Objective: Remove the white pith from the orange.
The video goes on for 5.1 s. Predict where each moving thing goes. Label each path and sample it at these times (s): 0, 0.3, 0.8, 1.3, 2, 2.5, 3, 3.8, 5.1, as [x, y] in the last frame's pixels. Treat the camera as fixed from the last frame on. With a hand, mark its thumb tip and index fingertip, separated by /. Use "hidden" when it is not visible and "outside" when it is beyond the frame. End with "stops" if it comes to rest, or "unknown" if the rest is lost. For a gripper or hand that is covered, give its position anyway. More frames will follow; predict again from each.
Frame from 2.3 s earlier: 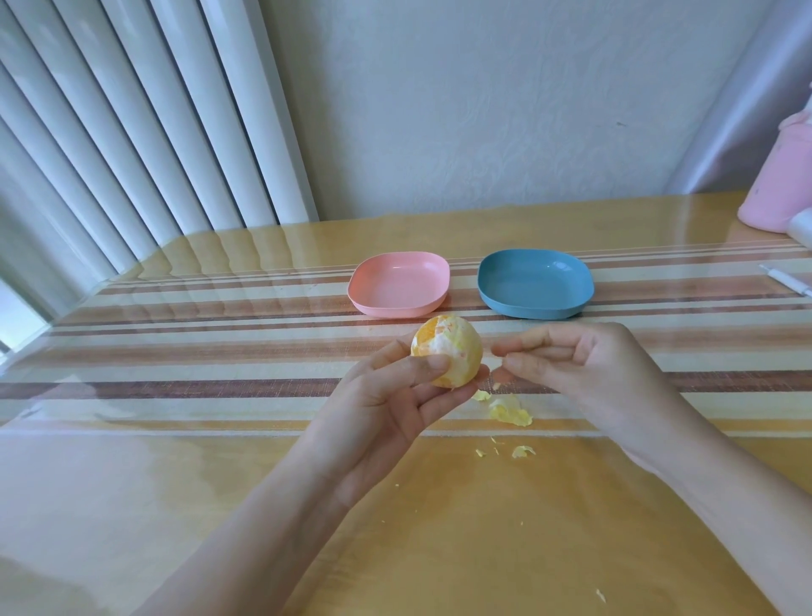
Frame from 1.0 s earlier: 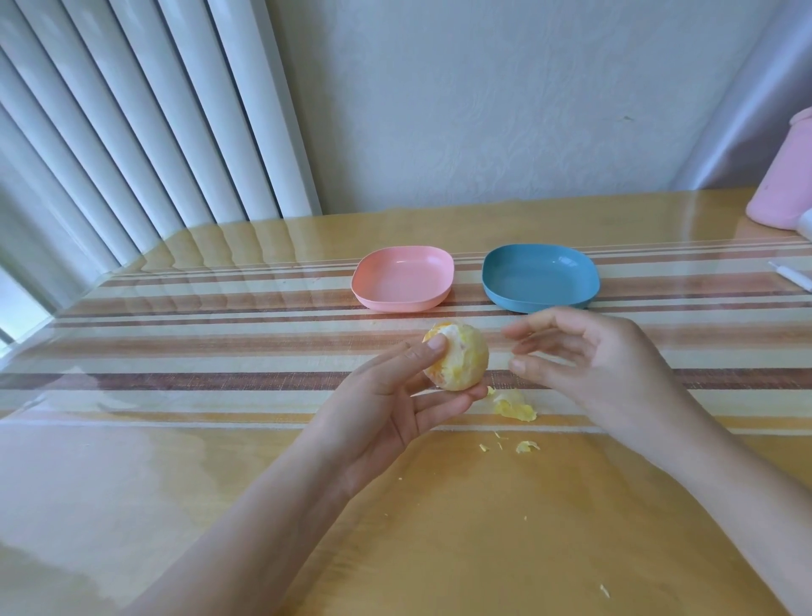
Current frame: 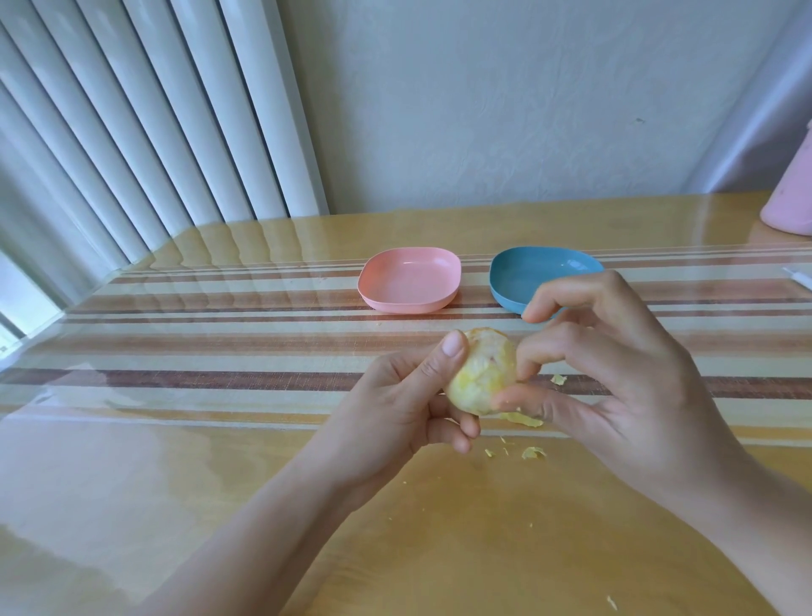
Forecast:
peeled orange: [482, 371] [475, 377] [486, 346] [487, 364] [487, 370] [492, 377] [484, 367] [485, 370] [489, 373]
left hand: [461, 341]/[510, 384] [459, 313]/[500, 386] [455, 340]/[494, 325] [476, 357]/[502, 331] [468, 352]/[503, 356] [472, 357]/[505, 374] [477, 357]/[502, 361] [482, 369]/[507, 375] [486, 373]/[511, 373]
right hand: [501, 376]/[516, 368] [492, 389]/[515, 391] [503, 376]/[498, 324] [499, 392]/[512, 363] [522, 367]/[504, 348] [519, 345]/[516, 354] [504, 378]/[507, 353] [504, 383]/[510, 359] [505, 388]/[528, 372]

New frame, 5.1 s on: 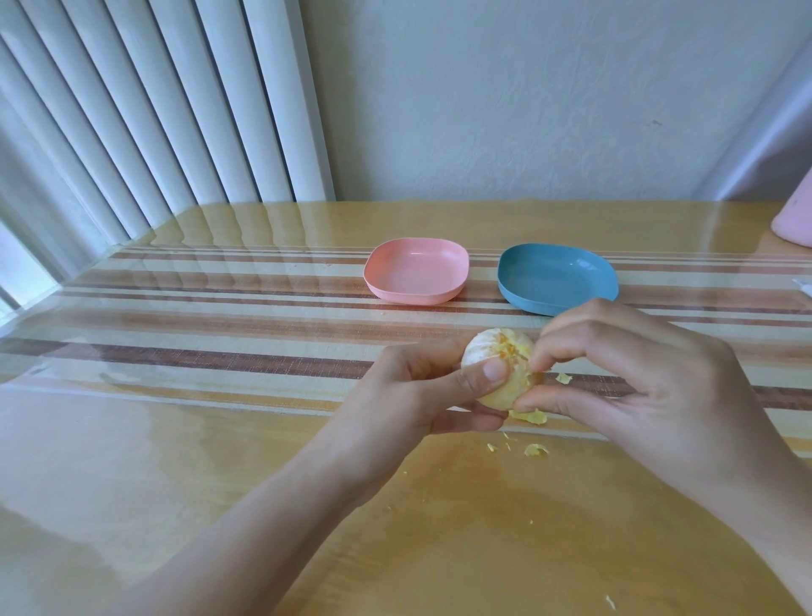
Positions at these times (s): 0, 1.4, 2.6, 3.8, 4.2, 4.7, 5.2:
peeled orange: [500, 367] [496, 354] [477, 343] [496, 380] [493, 373] [491, 373] [487, 369]
left hand: [497, 367]/[521, 369] [487, 350]/[516, 353] [485, 351]/[512, 342] [490, 332]/[529, 390] [487, 324]/[536, 381] [483, 323]/[529, 378] [480, 322]/[528, 378]
right hand: [516, 382]/[540, 368] [530, 361]/[546, 365] [559, 323]/[546, 325] [503, 420]/[550, 404] [551, 387]/[597, 400] [518, 381]/[556, 384] [510, 376]/[539, 383]

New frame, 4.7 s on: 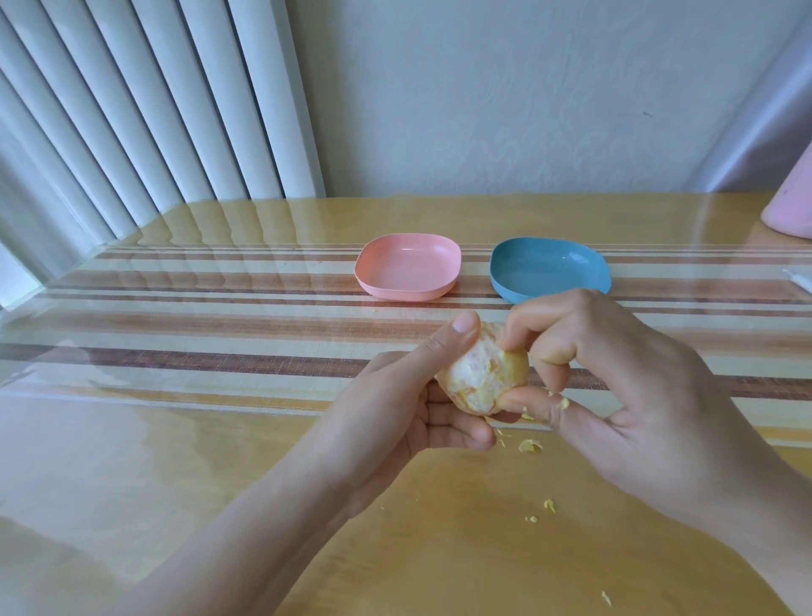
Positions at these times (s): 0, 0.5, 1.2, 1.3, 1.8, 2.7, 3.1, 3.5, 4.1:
left hand: [474, 318]/[522, 374] [471, 318]/[520, 373] [470, 316]/[525, 375] [469, 313]/[527, 369] [471, 317]/[530, 378] [470, 313]/[536, 367] [478, 314]/[539, 372] [469, 317]/[531, 377] [471, 328]/[546, 373]
right hand: [510, 377]/[548, 379] [502, 372]/[531, 378] [513, 369]/[524, 370] [513, 370]/[517, 361] [511, 366]/[518, 370] [512, 380]/[513, 348] [507, 384]/[521, 358] [513, 372]/[534, 371] [565, 343]/[546, 345]

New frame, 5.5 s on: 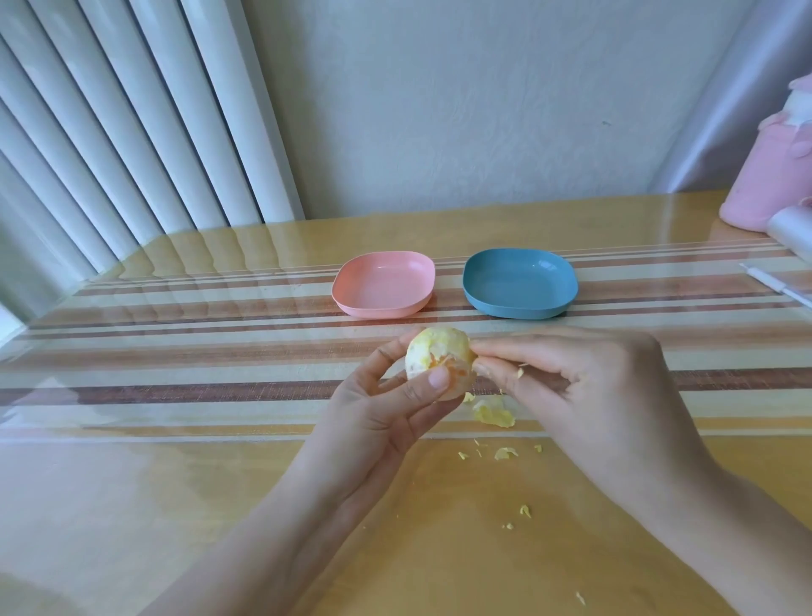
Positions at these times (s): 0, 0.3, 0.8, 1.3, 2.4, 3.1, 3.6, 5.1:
peeled orange: [440, 362] [445, 368] [450, 372] [438, 360] [442, 353] [443, 367] [445, 374] [443, 381]
left hand: [455, 382]/[437, 338] [467, 397]/[438, 339] [477, 408]/[446, 343] [466, 393]/[430, 335] [446, 369]/[448, 327] [464, 395]/[437, 344] [480, 418]/[447, 349] [482, 414]/[448, 356]
right hand: [486, 367]/[473, 349] [490, 371]/[482, 368] [502, 371]/[496, 378] [477, 360]/[473, 336] [496, 361]/[505, 360] [488, 364]/[480, 352] [506, 370]/[498, 384] [482, 373]/[479, 378]

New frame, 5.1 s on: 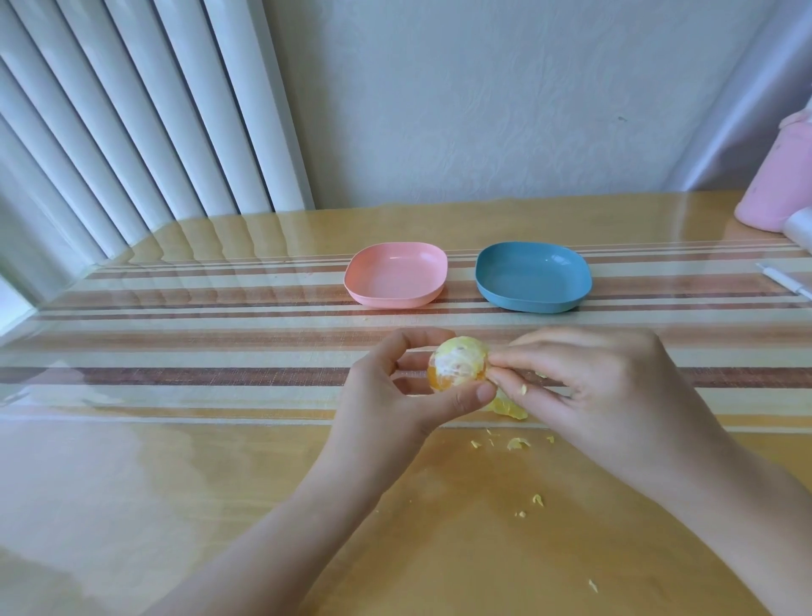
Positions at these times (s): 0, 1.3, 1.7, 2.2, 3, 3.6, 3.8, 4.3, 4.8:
peeled orange: [461, 368] [466, 371] [471, 366] [457, 357] [476, 366] [472, 363] [457, 350] [439, 357] [446, 373]
left hand: [500, 401]/[465, 344] [515, 410]/[472, 349] [504, 400]/[475, 338] [492, 387]/[457, 329] [509, 404]/[480, 340] [464, 365]/[482, 361] [448, 331]/[482, 347] [486, 391]/[443, 320] [496, 408]/[455, 350]
right hand: [500, 361]/[496, 367] [524, 362]/[523, 379] [511, 369]/[512, 369] [504, 358]/[490, 347] [531, 366]/[529, 369] [545, 335]/[545, 334] [548, 334]/[518, 341] [506, 358]/[510, 355] [490, 365]/[482, 365]

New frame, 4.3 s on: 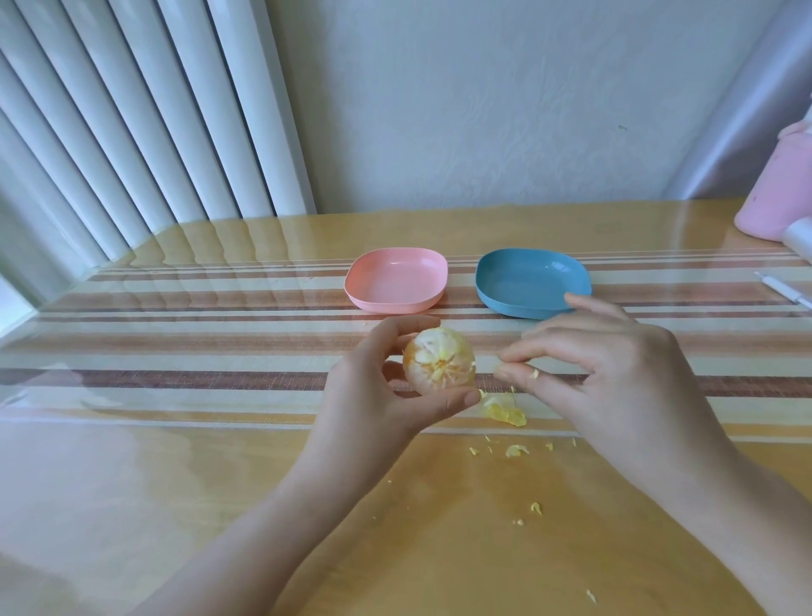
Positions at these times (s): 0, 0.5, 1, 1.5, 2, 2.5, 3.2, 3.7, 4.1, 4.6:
peeled orange: [439, 363] [445, 380] [449, 390] [456, 380] [446, 376] [460, 374] [470, 373] [443, 368] [447, 376] [450, 384]
left hand: [486, 398]/[443, 326] [496, 416]/[455, 356] [490, 425]/[459, 359] [495, 423]/[471, 343] [504, 410]/[451, 343] [513, 411]/[467, 333] [518, 425]/[480, 336] [504, 407]/[450, 341] [494, 412]/[456, 351] [493, 421]/[464, 351]
right hand: [505, 366]/[510, 362] [490, 372]/[482, 372] [506, 388]/[507, 402] [489, 396]/[502, 400] [465, 366]/[465, 346] [506, 334]/[501, 343] [512, 355]/[520, 354] [527, 346]/[506, 333] [566, 346]/[562, 380] [505, 377]/[495, 363]

